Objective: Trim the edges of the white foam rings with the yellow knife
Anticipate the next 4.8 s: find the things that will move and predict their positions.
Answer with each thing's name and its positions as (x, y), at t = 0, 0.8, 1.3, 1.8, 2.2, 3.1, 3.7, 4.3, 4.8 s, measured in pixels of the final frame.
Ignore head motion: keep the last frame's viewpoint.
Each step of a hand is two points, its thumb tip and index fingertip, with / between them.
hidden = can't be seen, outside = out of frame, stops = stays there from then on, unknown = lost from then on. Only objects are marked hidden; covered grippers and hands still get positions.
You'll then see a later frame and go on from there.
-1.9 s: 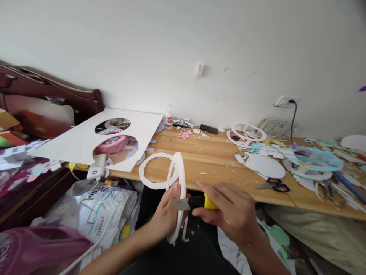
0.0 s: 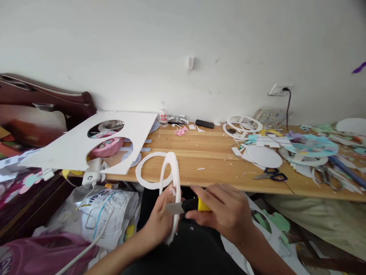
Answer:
white foam ring: (170, 196) (169, 197) (171, 197) (171, 196) (170, 194) (158, 178) (171, 147) (168, 154) (168, 154)
yellow utility knife: (198, 205) (196, 209) (207, 195) (203, 206) (206, 204) (198, 199) (256, 204) (224, 165) (226, 164)
left hand: (174, 188)/(176, 201) (175, 191)/(178, 205) (174, 194)/(180, 208) unknown
right hand: (189, 215)/(194, 188) (188, 218)/(192, 192) (197, 201)/(201, 182) (194, 212)/(197, 190) (197, 231)/(195, 195) (192, 196)/(195, 201) (245, 192)/(250, 191) (209, 173)/(207, 168) (201, 196)/(196, 192)

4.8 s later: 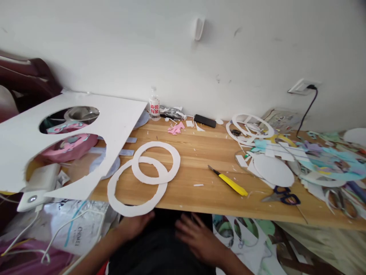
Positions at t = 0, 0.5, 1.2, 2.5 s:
white foam ring: (156, 163) (156, 163) (156, 163) (198, 164)
left hand: (151, 218)/(154, 209) (144, 209)/(147, 201) (145, 233)/(154, 234) unknown
right hand: (195, 227)/(188, 219) (201, 219)/(195, 209) (223, 211)/(224, 212) (177, 185)/(183, 176)

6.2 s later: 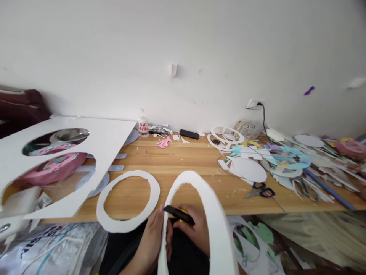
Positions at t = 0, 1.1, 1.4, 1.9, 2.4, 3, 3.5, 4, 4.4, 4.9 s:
white foam ring: (197, 241) (235, 263) (223, 240) (223, 264) (222, 257) (225, 268) (227, 270) (222, 261) (221, 263) (219, 264)
yellow utility knife: hidden (186, 224) (186, 229) (182, 233) (181, 231) (186, 239) (184, 243) (184, 244) (183, 263) (181, 254)
left hand: (164, 207)/(170, 226) (167, 216)/(170, 229) (166, 220)/(170, 234) (163, 218)/(167, 235) (162, 215)/(165, 232) (166, 218)/(171, 235) (167, 219)/(172, 235) (165, 215)/(168, 232) stops

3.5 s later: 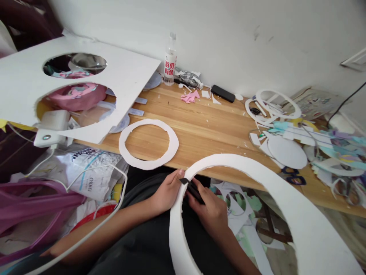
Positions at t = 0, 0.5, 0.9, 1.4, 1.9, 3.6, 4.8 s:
white foam ring: (252, 233) (248, 224) (247, 225) (244, 225) hidden (210, 150) (251, 144)
white foam ring: (149, 144) (149, 144) (149, 144) (149, 144) (149, 144) (149, 144) (155, 134)
yellow utility knife: (194, 191) (194, 192) (191, 204) (191, 198) (193, 193) hidden (190, 182)
right hand: (192, 194)/(193, 178) (192, 198)/(195, 181) (190, 211)/(187, 190) (190, 204)/(187, 187) (191, 197)/(187, 181) unknown

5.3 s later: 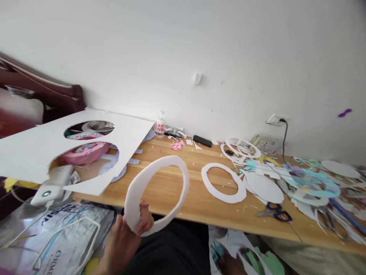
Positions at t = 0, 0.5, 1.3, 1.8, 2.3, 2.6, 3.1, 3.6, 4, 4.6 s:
white foam ring: (157, 196) (156, 200) (169, 202) (132, 233) (152, 228) (155, 227) (155, 228) (161, 229) (159, 226) (159, 226)
yellow utility knife: (203, 235) (229, 241) (214, 217) (215, 232) (216, 258) (205, 251) (204, 246) (192, 229) (189, 232) (186, 239)
left hand: (125, 211)/(145, 207) (123, 196)/(133, 197) (132, 191)/(150, 194) (156, 237)/(156, 230) outside/(166, 271) outside/(177, 266) (163, 207)/(169, 224) (167, 212)/(173, 235) (167, 213)/(170, 233) (166, 213)/(169, 233)

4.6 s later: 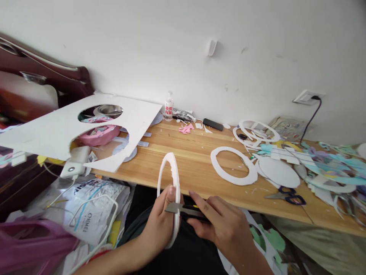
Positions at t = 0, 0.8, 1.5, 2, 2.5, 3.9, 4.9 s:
white foam ring: (169, 199) (163, 197) (168, 205) (169, 204) hidden (174, 205) (177, 202)
yellow utility knife: (194, 212) (203, 230) (197, 218) (200, 217) (201, 217) (194, 214) (200, 219)
left hand: (175, 188)/(178, 206) (169, 183)/(175, 204) (174, 188)/(179, 212) (176, 189)/(180, 210) unknown
right hand: (192, 218)/(192, 192) (199, 241)/(197, 214) (196, 224)/(196, 205) (201, 223)/(200, 206) (199, 225)/(198, 207) (194, 222)/(194, 202) (201, 227)/(200, 204)

